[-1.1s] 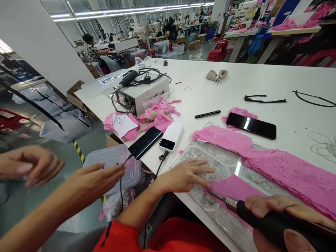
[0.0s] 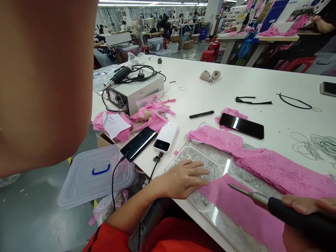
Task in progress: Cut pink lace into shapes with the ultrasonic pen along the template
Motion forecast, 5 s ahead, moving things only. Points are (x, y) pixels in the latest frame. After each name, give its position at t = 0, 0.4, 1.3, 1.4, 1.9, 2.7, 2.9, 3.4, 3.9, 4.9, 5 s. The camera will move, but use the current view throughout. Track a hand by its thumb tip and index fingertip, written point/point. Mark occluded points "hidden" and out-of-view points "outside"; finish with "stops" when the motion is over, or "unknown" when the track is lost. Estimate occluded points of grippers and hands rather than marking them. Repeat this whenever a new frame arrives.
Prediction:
black ultrasonic cutting pen: hidden hidden outside outside outside outside (330, 226) outside outside outside outside
left hand: (200, 186)/(207, 187) (202, 193)/(206, 193) (196, 185)/(209, 192) (196, 185)/(209, 191) (194, 188)/(205, 193) (195, 189)/(205, 194) (194, 189)/(205, 194) (192, 181)/(201, 186) (193, 188)/(201, 194) (196, 186)/(210, 190) (195, 186)/(209, 190)

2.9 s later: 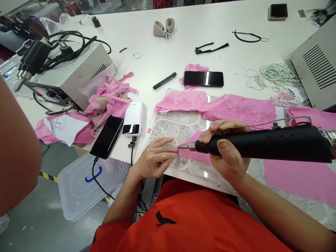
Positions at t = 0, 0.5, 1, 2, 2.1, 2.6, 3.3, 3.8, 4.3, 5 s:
black ultrasonic cutting pen: (257, 144) (265, 144) (264, 144) outside outside outside outside outside outside outside
left hand: (171, 157)/(179, 157) (166, 152)/(174, 153) (170, 157)/(176, 159) (172, 155)/(183, 153) (171, 155)/(182, 153) stops
right hand: (218, 140)/(222, 131) (221, 138)/(225, 128) (215, 140)/(219, 132) (315, 129)/(321, 125) (306, 127)/(311, 124) outside (334, 126)/outside outside outside outside

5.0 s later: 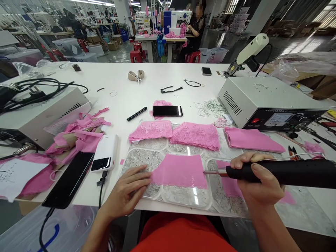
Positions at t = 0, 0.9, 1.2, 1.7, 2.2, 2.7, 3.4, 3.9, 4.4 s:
black ultrasonic cutting pen: (278, 173) (276, 164) (275, 164) (271, 164) (263, 160) (247, 153) (236, 151) (227, 150) (206, 151)
right hand: (252, 166)/(253, 164) (249, 158)/(250, 154) (249, 159)/(249, 156) (247, 159)/(248, 155) (243, 154)/(245, 151) (222, 147)/(226, 145) (213, 147)/(216, 143) (207, 146)/(211, 145) (188, 148)/(192, 145)

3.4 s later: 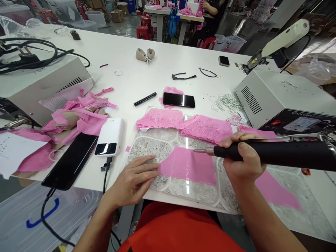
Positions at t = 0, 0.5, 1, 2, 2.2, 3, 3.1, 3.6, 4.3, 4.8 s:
black ultrasonic cutting pen: (270, 153) (258, 151) (234, 149) (219, 158) (218, 158) (291, 169) (335, 173) outside outside outside
left hand: (151, 177)/(161, 175) (152, 178)/(161, 176) (152, 181)/(161, 178) (153, 181)/(162, 178) (153, 181)/(162, 179) (156, 179)/(166, 177) (170, 182)/(181, 180) (238, 185)/(239, 183) (244, 194)/(239, 187) (242, 201)/(239, 193)
right hand: (239, 145)/(242, 142) (231, 144)/(235, 143) (210, 143)/(214, 140) (201, 152)/(205, 148) (199, 152)/(203, 148) (295, 165)/(297, 157) (323, 167)/(325, 162) (317, 159)/(320, 156) (310, 157)/(308, 155) (319, 165)/(316, 162)

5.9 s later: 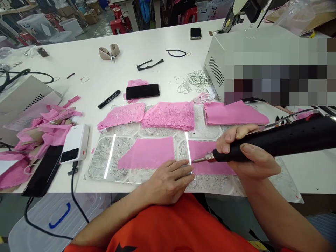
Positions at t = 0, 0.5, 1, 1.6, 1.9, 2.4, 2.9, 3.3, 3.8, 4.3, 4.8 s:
black ultrasonic cutting pen: (273, 142) (293, 139) (295, 138) (321, 138) outside outside outside outside outside outside outside
left hand: (187, 182)/(195, 178) (190, 177)/(194, 169) (195, 170)/(196, 159) (194, 169)/(196, 160) (192, 168)/(196, 159) (191, 167)/(195, 159) stops
right hand: (243, 145)/(238, 138) (260, 136)/(259, 131) (259, 132)/(263, 128) (274, 130)/(277, 126) (294, 131)/(296, 128) (280, 127)/(284, 130) (310, 128)/(311, 134) (304, 126)/(305, 133) outside (334, 145)/outside outside

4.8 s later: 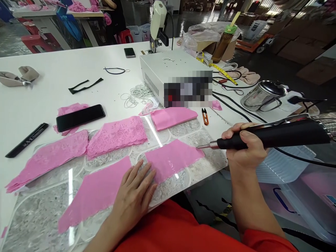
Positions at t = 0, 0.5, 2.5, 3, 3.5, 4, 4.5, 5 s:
black ultrasonic cutting pen: (273, 136) (269, 135) (255, 147) (236, 156) (216, 165) (216, 165) hidden hidden
pink lace fabric piece: (172, 159) (172, 159) (172, 159) (166, 159) (116, 183) (101, 200) (101, 201) (98, 203)
left hand: (152, 182)/(156, 171) (152, 182)/(156, 172) (193, 184)/(188, 182) (193, 149)/(193, 150) (74, 194)/(78, 195) (63, 228)/(68, 224) (61, 232)/(68, 231) (67, 237)/(73, 231)
right hand: (241, 133)/(243, 131) (236, 133)/(238, 131) (264, 142)/(266, 141) unknown

